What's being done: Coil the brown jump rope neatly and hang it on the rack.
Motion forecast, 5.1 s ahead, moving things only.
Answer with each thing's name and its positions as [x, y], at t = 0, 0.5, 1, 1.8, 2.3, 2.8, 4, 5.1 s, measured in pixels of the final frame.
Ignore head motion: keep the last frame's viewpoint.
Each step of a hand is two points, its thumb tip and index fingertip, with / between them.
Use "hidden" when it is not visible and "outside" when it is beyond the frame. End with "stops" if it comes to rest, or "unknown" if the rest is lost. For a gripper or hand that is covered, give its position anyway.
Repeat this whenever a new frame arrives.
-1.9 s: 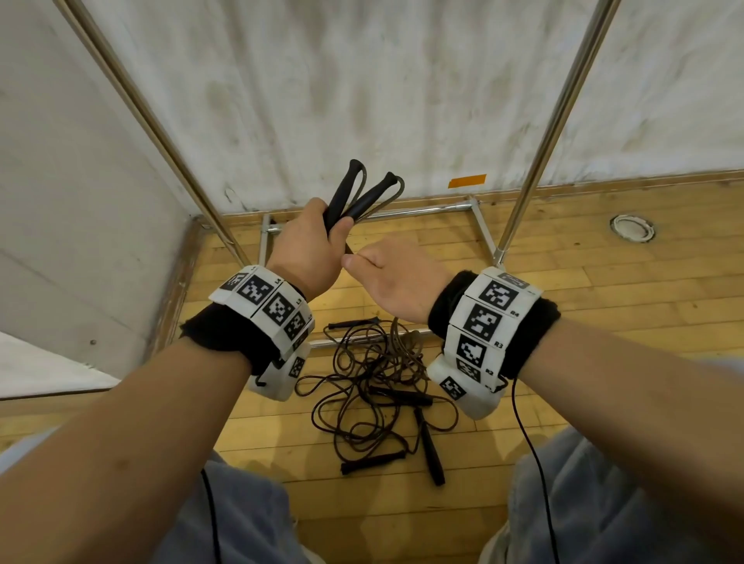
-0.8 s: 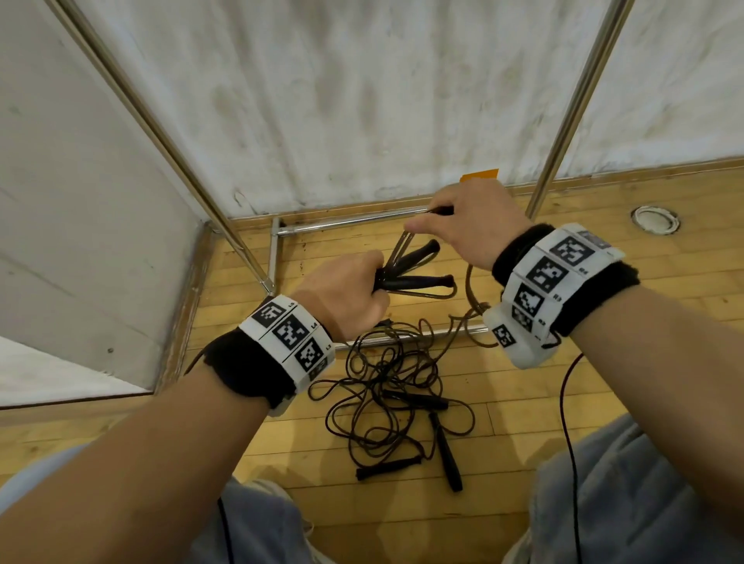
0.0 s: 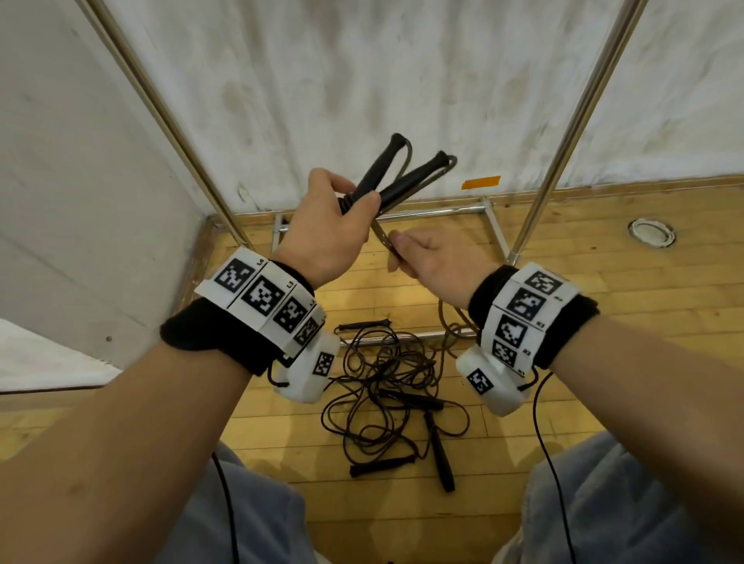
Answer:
brown jump rope with black handles: [363, 200] [364, 210] [369, 218] [400, 261] [388, 200] [380, 186] [378, 227] [400, 209]
left hand: [374, 187]/[355, 189] [370, 201]/[351, 212] [368, 212]/[357, 218] [404, 270]/[392, 270] [399, 214]/[387, 216] [383, 199]/[376, 191] [379, 234]/[377, 222] [420, 221]/[398, 200]
right hand: [388, 229]/[389, 271] [380, 233]/[397, 272] [405, 203]/[416, 223] [414, 217]/[458, 223] [408, 202]/[418, 239] [374, 234]/[365, 238] [414, 208]/[422, 243] [414, 217]/[429, 251]

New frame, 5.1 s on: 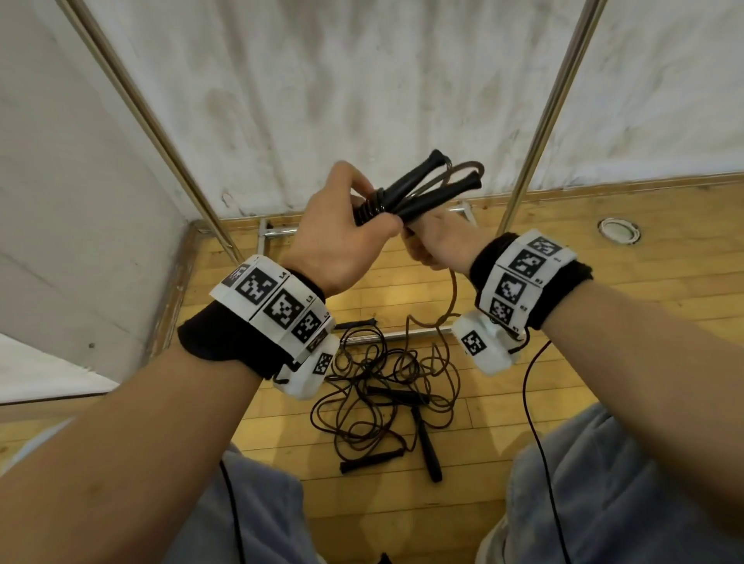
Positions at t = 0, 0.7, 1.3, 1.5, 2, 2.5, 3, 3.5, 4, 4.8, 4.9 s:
brown jump rope with black handles: [381, 206] [393, 193] [346, 203] [348, 207] [390, 241] [396, 221] [383, 188] [358, 147] [328, 170] [378, 243] [383, 247]
left hand: [399, 215]/[379, 196] [415, 191]/[399, 189] [358, 208]/[341, 197] [363, 217]/[348, 199] [411, 252]/[395, 243] [417, 235]/[405, 215] [407, 187]/[388, 172] [366, 138]/[358, 139] [345, 162]/[335, 161] [386, 256]/[381, 236] [397, 261]/[389, 237]
right hand: [395, 214]/[410, 245] [375, 240]/[380, 246] [381, 206]/[414, 242] [391, 210]/[413, 241] [398, 190]/[413, 208] [403, 165]/[411, 208] [409, 200]/[405, 202] [374, 196]/[374, 225] [374, 198]/[373, 216] [392, 208]/[407, 237] [393, 205]/[407, 229]

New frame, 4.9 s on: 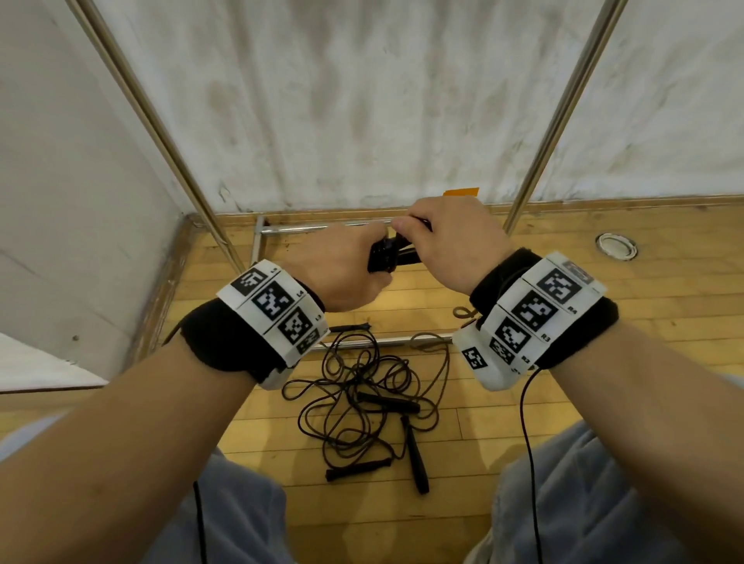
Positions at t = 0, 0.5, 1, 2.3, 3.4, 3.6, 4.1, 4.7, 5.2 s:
brown jump rope with black handles: [381, 255] [387, 247] [357, 190] [340, 202] [396, 251] [395, 240] [370, 202] [331, 165] [340, 199]
left hand: [394, 270]/[388, 244] [418, 256]/[407, 258] [384, 183]/[362, 196] [359, 210]/[338, 184] [420, 260]/[410, 246] [422, 250]/[418, 231] [399, 203]/[373, 203] [353, 159]/[339, 150] [355, 203]/[340, 178]
right hand: [394, 212]/[407, 238] [404, 196]/[411, 231] [375, 210]/[365, 211] [377, 209]/[398, 250] [399, 192]/[421, 227] [405, 191]/[415, 218] [383, 225]/[374, 236] [377, 194]/[374, 235] [375, 218]/[386, 253]

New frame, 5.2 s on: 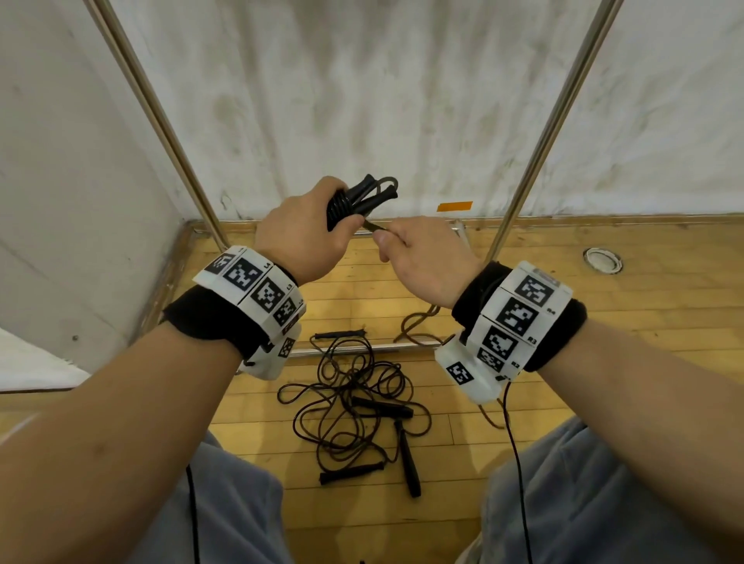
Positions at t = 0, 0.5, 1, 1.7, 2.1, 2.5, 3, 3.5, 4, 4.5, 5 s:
brown jump rope with black handles: [343, 207] [383, 261] [399, 264] [362, 204] [337, 186] [316, 212] [364, 267] [398, 284] [372, 233] [343, 221] [373, 279]
left hand: [357, 211]/[343, 188] [390, 273]/[389, 248] [424, 280]/[407, 263] [393, 205]/[383, 189] [362, 184]/[347, 170] [327, 218]/[310, 199] [370, 279]/[366, 265] [421, 304]/[404, 293] [399, 248]/[391, 237] [359, 228]/[346, 207] [384, 291]/[378, 278]
right hand: [376, 225]/[385, 257] [391, 218]/[422, 249] [397, 212]/[422, 246] [370, 238]/[357, 247] [366, 244]/[360, 258] [367, 258]/[383, 282] [382, 230]/[391, 252] [404, 197]/[414, 226] [405, 225]/[405, 256] [368, 262]/[374, 280] [387, 238]/[390, 251]

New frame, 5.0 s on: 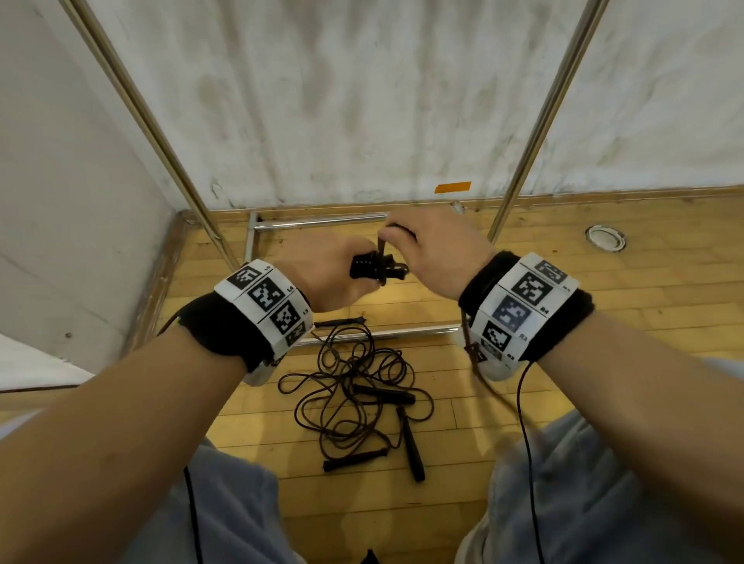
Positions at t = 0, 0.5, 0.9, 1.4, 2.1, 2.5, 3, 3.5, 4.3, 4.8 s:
brown jump rope with black handles: [369, 265] [371, 226] [359, 193] [366, 199] [333, 231] [364, 263] [372, 239] [354, 181] [335, 203] [346, 210]
left hand: [380, 277]/[374, 264] [406, 237]/[395, 234] [388, 194]/[378, 193] [378, 204]/[381, 193] [328, 239]/[334, 223] [361, 275]/[373, 254] [389, 263]/[396, 244] [365, 192]/[353, 185] [355, 222]/[320, 202] [351, 229]/[341, 232]
right hand: [381, 221]/[385, 235] [401, 174]/[408, 213] [388, 193]/[382, 228] [379, 208]/[373, 237] [352, 248]/[363, 272] [375, 212]/[377, 232] [394, 171]/[398, 208] [370, 204]/[360, 226] [371, 227]/[368, 247] [367, 228]/[369, 254]

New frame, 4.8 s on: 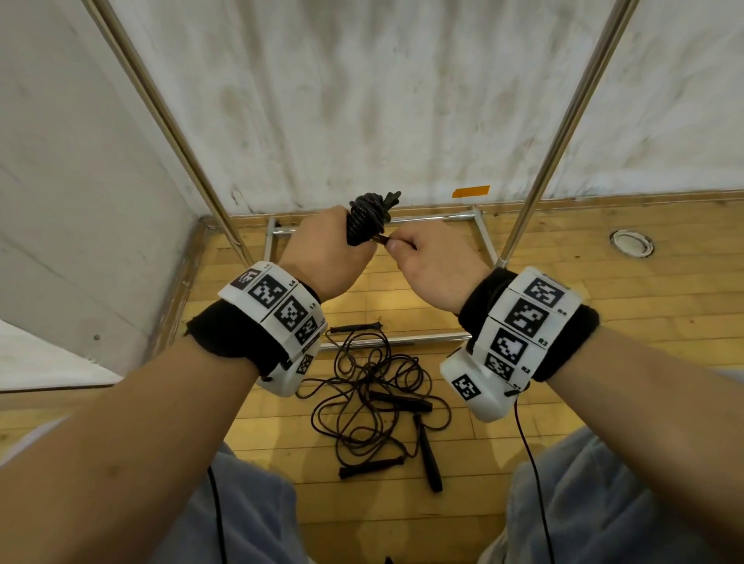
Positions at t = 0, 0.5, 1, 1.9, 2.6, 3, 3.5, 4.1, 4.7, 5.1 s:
brown jump rope with black handles: [366, 219] [387, 210] [373, 204] [386, 197] [382, 194] [373, 201] [376, 195] [369, 187] [382, 194] [377, 196]
left hand: [371, 238]/[361, 240] [401, 228]/[388, 204] [398, 238]/[392, 210] [417, 217]/[396, 203] [386, 172]/[390, 188] [370, 180]/[378, 187] [395, 183]/[364, 172] [375, 173]/[363, 159] [409, 222]/[404, 173] [405, 200]/[393, 181]
right hand: [388, 237]/[389, 263] [418, 207]/[410, 229] [408, 224]/[397, 227] [403, 216]/[418, 227] [414, 195]/[402, 209] [408, 208]/[391, 220] [410, 207]/[398, 222] [412, 200]/[391, 214] [400, 211]/[395, 218] [411, 190]/[406, 179]

